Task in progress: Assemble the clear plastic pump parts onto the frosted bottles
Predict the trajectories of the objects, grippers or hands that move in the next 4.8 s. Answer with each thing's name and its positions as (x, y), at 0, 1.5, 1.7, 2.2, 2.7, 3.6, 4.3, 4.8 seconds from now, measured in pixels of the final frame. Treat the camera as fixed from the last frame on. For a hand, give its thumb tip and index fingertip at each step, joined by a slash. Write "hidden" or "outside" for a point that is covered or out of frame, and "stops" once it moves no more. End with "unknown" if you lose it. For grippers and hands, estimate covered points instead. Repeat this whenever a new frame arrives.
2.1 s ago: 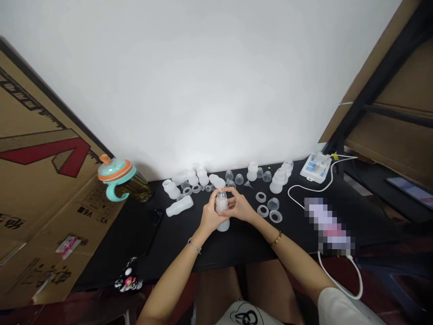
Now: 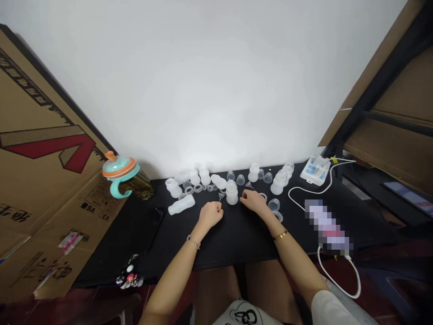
frosted bottle with clear cap: (231, 192) (237, 187) (260, 176) (262, 178) (263, 178) (268, 178) stops
right hand: (243, 199)/(243, 200) (234, 190)/(238, 181) (254, 177)/(261, 170) (258, 180)/(265, 175) (260, 179)/(267, 171) (247, 184)/(247, 178) (250, 186)/(254, 179) (251, 186)/(256, 179)

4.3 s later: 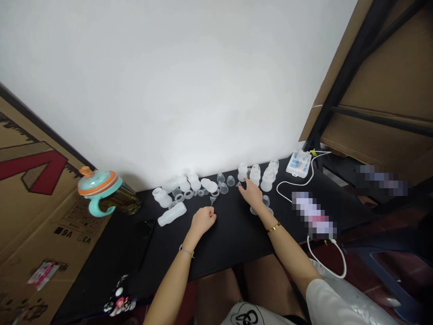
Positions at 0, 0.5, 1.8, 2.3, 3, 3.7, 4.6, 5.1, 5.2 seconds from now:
open frosted bottle: (243, 172) (243, 172) (243, 172) (243, 172) (243, 172) (242, 171) (242, 174) (229, 183) (225, 189)
left hand: (211, 216)/(210, 219) (211, 216)/(210, 218) (216, 217)/(217, 222) (216, 217)/(217, 222) (216, 217)/(217, 222) (216, 218)/(216, 222) (216, 218)/(216, 222) (220, 207)/(217, 207) (220, 206)/(215, 198)
right hand: (240, 186)/(244, 178) (241, 185)/(246, 178) (221, 214)/(224, 216) (221, 214)/(223, 216) (221, 214)/(223, 217) (240, 175)/(244, 165) (243, 173)/(242, 172) (232, 185)/(232, 183) (228, 189)/(228, 188)

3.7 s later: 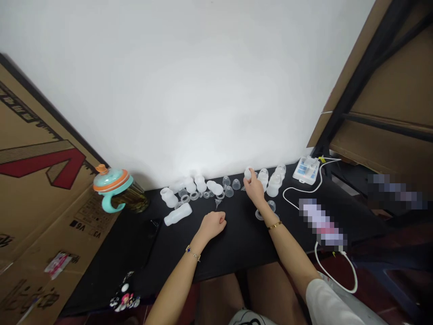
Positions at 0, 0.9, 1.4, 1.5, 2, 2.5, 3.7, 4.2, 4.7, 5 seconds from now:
open frosted bottle: (248, 175) (247, 177) (235, 187) (231, 192) (223, 203) (221, 204) (206, 202) (198, 200) stops
left hand: (220, 221)/(220, 225) (220, 221)/(220, 225) (224, 210)/(222, 210) (225, 209)/(220, 200) (225, 211)/(221, 201) (224, 211)/(219, 203) (211, 208)/(206, 206) (202, 205)/(197, 201) (201, 205)/(193, 200) (201, 197)/(184, 190)
right hand: (245, 179)/(249, 169) (248, 177)/(247, 176) (237, 188)/(237, 186) (234, 193)/(233, 191) (225, 204)/(225, 202) (229, 200)/(225, 192) (222, 209)/(219, 207) (222, 210)/(220, 209) stops

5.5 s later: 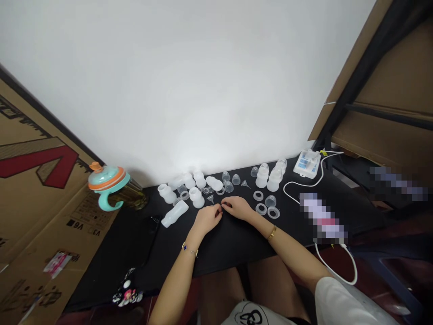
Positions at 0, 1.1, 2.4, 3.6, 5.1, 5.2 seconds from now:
translucent screw ring: (220, 190) (224, 197) (229, 195) stops
left hand: (220, 211)/(220, 212) (222, 213)/(221, 214) (221, 206)/(221, 204) (213, 203)/(217, 197) (217, 200)/(215, 195) (217, 200)/(215, 195)
right hand: (223, 205)/(221, 205) (225, 202)/(220, 197) (233, 191)/(229, 192) (232, 191)/(229, 192) (228, 194)/(226, 189) (227, 199)/(225, 188)

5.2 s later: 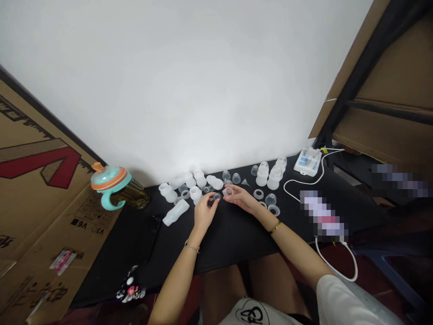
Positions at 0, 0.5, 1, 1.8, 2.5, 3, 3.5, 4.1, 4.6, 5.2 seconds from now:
translucent screw ring: (227, 192) (226, 192) (223, 195) (221, 198) stops
right hand: (227, 198)/(225, 187) (223, 200)/(223, 189) (221, 203)/(221, 191) (220, 206)/(217, 194) stops

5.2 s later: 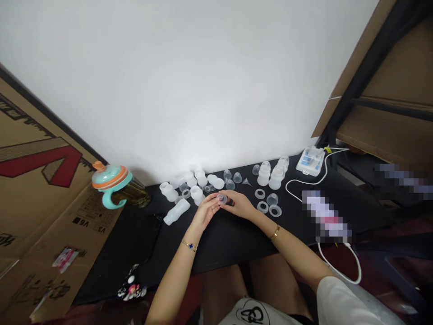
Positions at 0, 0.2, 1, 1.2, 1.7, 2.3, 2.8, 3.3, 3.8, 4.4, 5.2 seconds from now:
right hand: (222, 206)/(217, 194) (221, 206)/(217, 194) (223, 200)/(220, 191) (225, 194)/(224, 194) stops

